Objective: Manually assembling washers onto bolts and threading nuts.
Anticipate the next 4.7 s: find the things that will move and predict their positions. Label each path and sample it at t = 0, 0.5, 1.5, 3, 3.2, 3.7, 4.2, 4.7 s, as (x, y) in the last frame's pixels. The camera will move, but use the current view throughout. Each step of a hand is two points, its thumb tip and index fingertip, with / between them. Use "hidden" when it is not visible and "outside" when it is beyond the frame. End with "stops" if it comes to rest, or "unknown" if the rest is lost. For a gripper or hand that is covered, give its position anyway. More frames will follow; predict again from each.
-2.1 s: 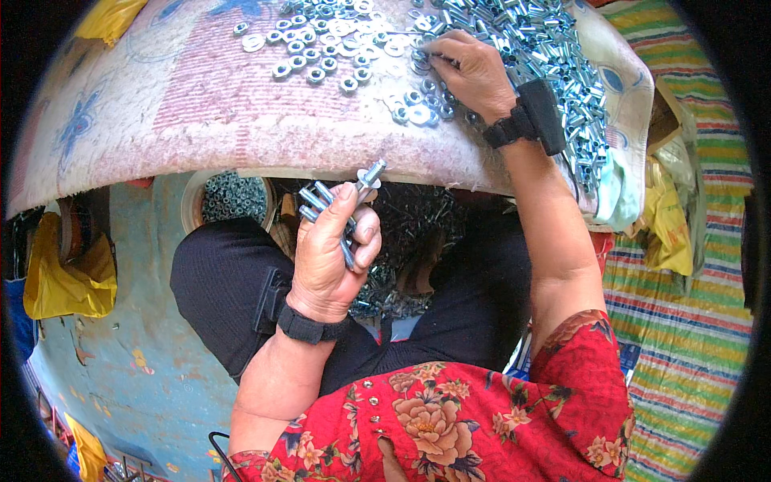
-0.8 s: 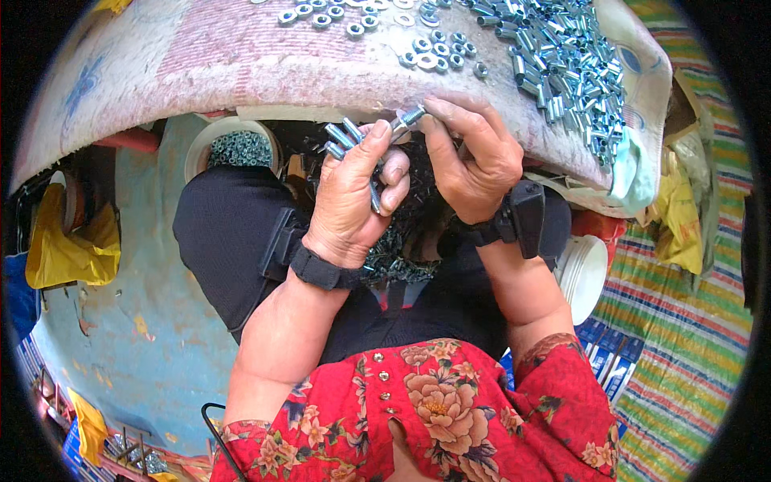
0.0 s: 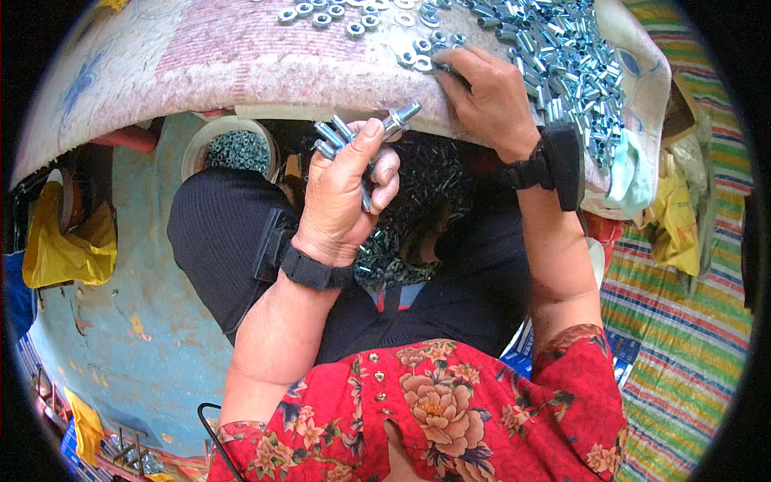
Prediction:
bunch of steel bolts: (334, 139) (350, 139) (348, 137) (348, 165) (353, 173) (337, 160) (341, 155) (362, 164)
steel bolt with sleeve and washer: (399, 119) (416, 127) (416, 120) hidden hidden hidden hidden hidden
steel bolt: hidden hidden hidden (438, 158) (416, 158) (397, 131) (406, 125) (429, 147)
metal sleeve: hidden hidden hidden hidden hidden hidden (469, 58) (436, 143)
hex nut: (440, 65) (443, 119) (428, 117) hidden hidden hidden hidden hidden
left hand: (374, 124)/(380, 133) (387, 125)/(402, 134) (387, 121)/(393, 129) (401, 159)/(409, 156) (402, 161)/(413, 159) (386, 146)/(398, 164) (393, 144)/(406, 155) (420, 161)/(428, 154)
right hand: (441, 74)/(442, 61) (444, 130)/(446, 109) (379, 370)/(343, 332) (454, 141)/(454, 140) (430, 145)/(432, 142) outside (487, 65)/(468, 32) (451, 138)/(451, 136)

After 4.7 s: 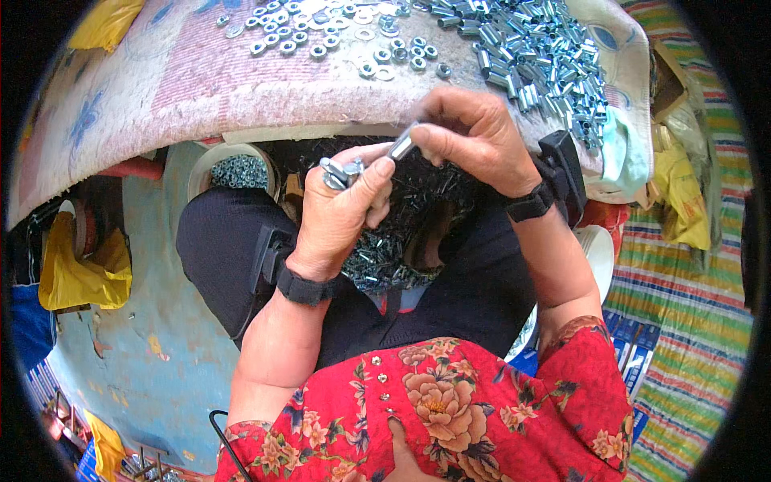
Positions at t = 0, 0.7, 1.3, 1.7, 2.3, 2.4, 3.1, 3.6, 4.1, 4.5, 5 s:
bunch of steel bolts: (339, 172) (322, 178) (317, 177) (319, 176) (322, 175) (321, 176) (328, 173) (335, 164) (326, 161) (330, 157) (350, 168)
steel bolt: (399, 148) (378, 143) (370, 143) (372, 142) (375, 141) (375, 141) (381, 140) (388, 136) (381, 126) (388, 125) (411, 151)
metal sleeve: (404, 143) (372, 151) (364, 151) (366, 150) (370, 149) (370, 149) (376, 148) (384, 141) (377, 133) (383, 132) (407, 154)
hex nut: hidden hidden (398, 67) (398, 67) (398, 67) (398, 67) (398, 67) (398, 67) (398, 67) (418, 98) (430, 134)
flat washer: hidden hidden hidden hidden hidden hidden hidden (401, 117) (389, 113) (396, 115) (417, 147)
left hand: (391, 163)/(401, 156) (367, 161)/(382, 158) (361, 158)/(374, 155) unknown
right hand: (416, 137)/(418, 135) (395, 69)/(414, 40) (442, 7)/outside (461, 19)/(443, 12) (423, 10)/(425, 1) (431, 12)/(432, 4) (422, 26)/(423, 19) (406, 107)/(393, 109) (412, 59)/(419, 44) (424, 104)/(412, 85) (432, 146)/(444, 132)

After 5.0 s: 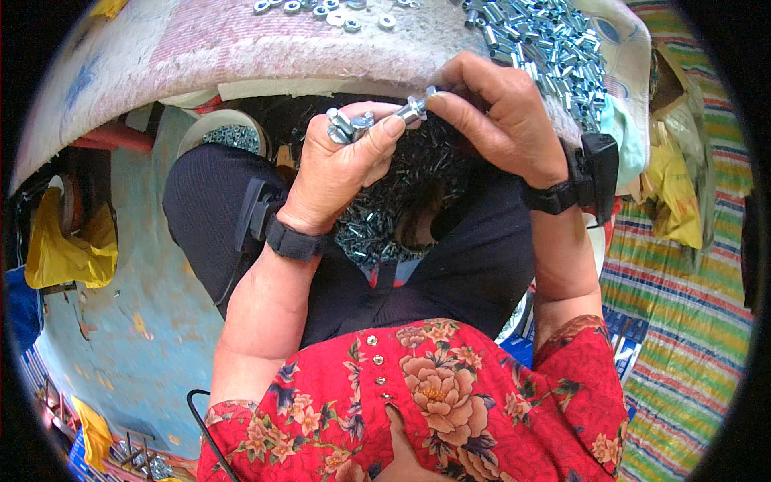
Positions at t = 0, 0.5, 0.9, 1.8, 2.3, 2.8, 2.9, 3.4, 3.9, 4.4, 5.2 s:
bunch of steel bolts: (347, 125) (358, 143) (360, 144) (380, 156) (334, 128) (343, 108) (342, 114) (337, 133) (315, 135) (314, 132) (352, 133)
steel bolt: (411, 111) (423, 148) (417, 159) (450, 164) (403, 115) hidden hidden hidden hidden hidden hidden
steel bolt: hidden hidden hidden hidden hidden (373, 151) (373, 152) (383, 114) (361, 105) (358, 103) (399, 112)
metal sleeve: (406, 114) (419, 151) (411, 161) (442, 166) (396, 124) hidden hidden hidden hidden hidden hidden
metal sleeve: hidden hidden hidden hidden hidden hidden hidden hidden outside outside (427, 96)
hex nut: (431, 94) (448, 131) (436, 153) (475, 157) (413, 105) hidden hidden hidden hidden hidden hidden
flat washer: (417, 107) (429, 144) (420, 157) (455, 162) (404, 113) hidden hidden hidden hidden hidden hidden
left hand: (401, 124)/(414, 127) (404, 147)/(417, 164) (403, 153)/(417, 171) (435, 168)/(443, 176) (383, 124)/(403, 138) (363, 98)/(407, 109) (367, 102)/(403, 113) (372, 122)/(389, 124) (352, 120)/(366, 130) (348, 117)/(362, 126) (387, 130)/(395, 129)
right hand: (433, 106)/(445, 94) (443, 146)/(445, 126) (454, 165)/(451, 140) (513, 104)/(488, 111) (448, 126)/(450, 93) (408, 135)/(412, 127) (379, 149)/(378, 138) (390, 103)/(393, 107) outside outside (441, 99)/(442, 46)

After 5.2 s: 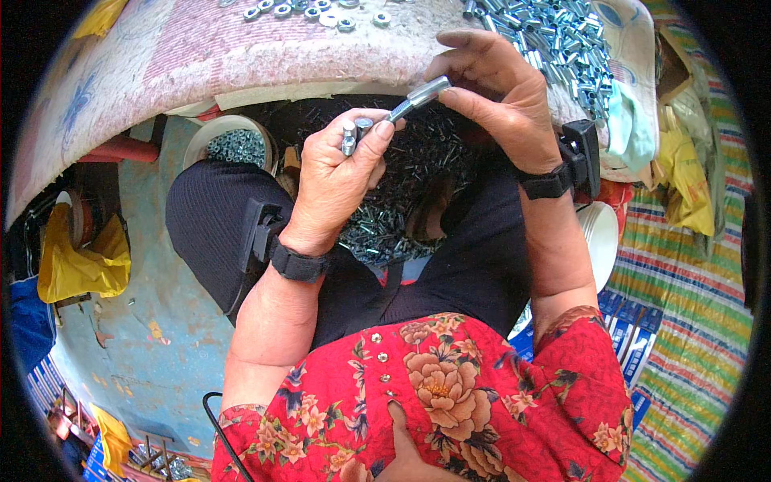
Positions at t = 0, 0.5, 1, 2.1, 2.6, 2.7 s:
bunch of steel bolts: (354, 134) (356, 139) (335, 136) (336, 137) (330, 124) (331, 123)
steel bolt: (401, 110) (392, 118) (379, 104) (379, 104) (371, 94) (374, 92)
metal sleeve: (428, 92) (388, 121) (372, 113) (373, 113) (365, 102) (369, 100)
flat washer: hidden hidden hidden hidden (404, 43) (400, 58)
left hand: (389, 129)/(398, 127) (390, 132)/(396, 122) (365, 121)/(380, 116) (368, 121)/(381, 118) (361, 112)/(374, 105) (364, 109)/(376, 101)
right hand: (443, 94)/(440, 39) (398, 77)/(401, 56) (407, 5)/outside (415, 8)/(421, 2) (411, 35)/(403, 31) (408, 59)/(395, 54)

